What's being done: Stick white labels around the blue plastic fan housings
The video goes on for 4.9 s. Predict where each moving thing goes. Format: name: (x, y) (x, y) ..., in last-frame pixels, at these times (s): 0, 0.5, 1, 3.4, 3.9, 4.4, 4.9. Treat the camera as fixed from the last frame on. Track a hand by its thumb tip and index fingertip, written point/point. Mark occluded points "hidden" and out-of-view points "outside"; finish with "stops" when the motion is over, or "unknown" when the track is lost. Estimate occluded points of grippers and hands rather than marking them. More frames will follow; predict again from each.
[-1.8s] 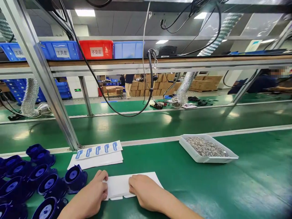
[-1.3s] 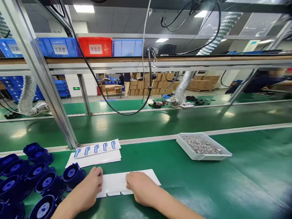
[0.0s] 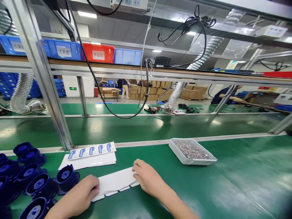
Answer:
white label backing strip: (116, 182) (141, 180) (121, 171) (128, 170) stops
blue plastic fan housing: (68, 178) (68, 178) (68, 178) (116, 184) (117, 190) (111, 187) (107, 185)
white and blue label: hidden hidden (106, 170) (120, 154) (121, 152) (117, 158) (120, 181)
left hand: (97, 188)/(95, 195) (112, 189)/(106, 194) (96, 170)/(98, 167) (111, 192)/(108, 170) (116, 203)/(112, 176) (118, 195)/(105, 173) (112, 191)/(102, 169)

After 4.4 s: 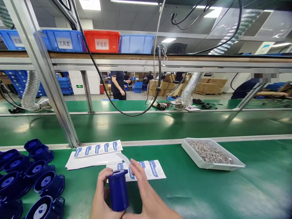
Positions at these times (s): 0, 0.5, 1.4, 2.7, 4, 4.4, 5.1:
blue plastic fan housing: (118, 190) (112, 185) (113, 185) (112, 184) (111, 184) (112, 184) (118, 186)
white and blue label: (124, 159) (128, 184) (124, 191) (123, 191) (123, 191) (123, 191) (125, 193)
left hand: (126, 199)/(111, 173) (119, 193)/(108, 170) (120, 196)/(112, 172) (120, 196)/(112, 172) (120, 197)/(112, 173) (120, 196)/(112, 172) (127, 198)/(113, 173)
right hand: (125, 218)/(128, 166) (133, 181)/(135, 186) (127, 185)/(133, 194) (127, 186)/(132, 194) (126, 185)/(131, 194) (125, 186)/(131, 194) (129, 184)/(134, 196)

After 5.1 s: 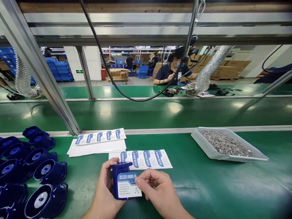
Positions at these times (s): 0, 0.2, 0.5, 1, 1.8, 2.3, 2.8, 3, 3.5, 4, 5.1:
blue plastic fan housing: (122, 181) (124, 184) (128, 188) (129, 189) (128, 191) (124, 169) (122, 179) (121, 180) (122, 186) (122, 190) (123, 189)
white and blue label: (129, 185) (132, 190) (137, 196) (135, 193) (137, 199) (129, 170) (126, 178) (124, 179) (125, 185) (127, 191) (127, 190)
left hand: (132, 190)/(116, 164) (132, 193)/(119, 167) (132, 194)/(125, 174) (127, 194)/(126, 175) (132, 193)/(127, 175) (131, 188)/(112, 162) (115, 193)/(119, 165) (114, 195)/(118, 169) (120, 195)/(120, 179) (129, 199)/(121, 186) (128, 198)/(122, 182)
right hand: (134, 177)/(139, 188) (139, 172)/(144, 181) (129, 186)/(130, 164) (128, 204)/(127, 168) (126, 193)/(130, 171) (124, 196)/(126, 167) (133, 202)/(125, 168) (133, 201)/(123, 169) (126, 207)/(122, 171) (128, 208)/(122, 174) (129, 197)/(124, 176)

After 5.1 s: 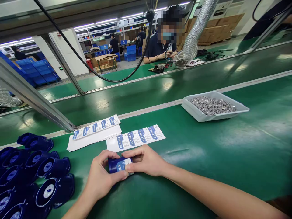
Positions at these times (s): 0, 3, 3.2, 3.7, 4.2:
blue plastic fan housing: (120, 166) (124, 172) (124, 184) (123, 174) (120, 170)
white and blue label: (125, 166) (125, 174) (126, 186) (123, 174) (120, 175)
right hand: (125, 171)/(121, 156) (140, 200)/(116, 150) (140, 208)/(108, 162) (136, 210)/(114, 150) (128, 186)/(119, 148)

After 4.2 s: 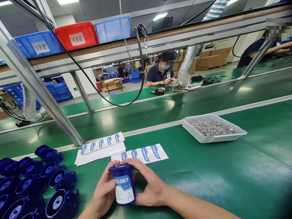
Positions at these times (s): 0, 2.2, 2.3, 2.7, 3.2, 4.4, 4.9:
white label backing strip: (139, 156) (139, 156) (139, 156) (139, 156) (139, 156) (127, 160) (115, 155)
blue plastic fan housing: (124, 184) (123, 172) hidden hidden hidden (189, 155) (189, 155)
white and blue label: (124, 189) (124, 174) hidden hidden hidden hidden hidden
right hand: (131, 204)/(123, 162) (135, 179)/(123, 173) unknown

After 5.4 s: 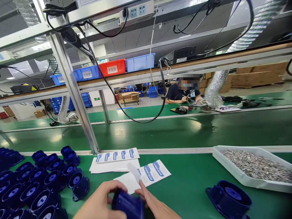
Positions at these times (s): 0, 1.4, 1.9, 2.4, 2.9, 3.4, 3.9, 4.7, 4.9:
blue plastic fan housing: (128, 205) (147, 187) (145, 187) (146, 189) (139, 179) stops
white and blue label: (134, 171) (150, 160) (148, 159) (147, 159) (154, 178) (148, 192) (148, 195) stops
left hand: (127, 214)/(127, 194) (150, 212)/(138, 173) outside/(140, 179) (150, 211)/(141, 182) (143, 198)/(134, 172) (143, 201)/(135, 173) (141, 202)/(137, 173) stops
right hand: outside/(136, 183) (156, 181)/(155, 166) (149, 215)/(153, 166) (143, 216)/(149, 168) (159, 179)/(163, 185) (150, 187)/(158, 197) (150, 190)/(157, 199) stops

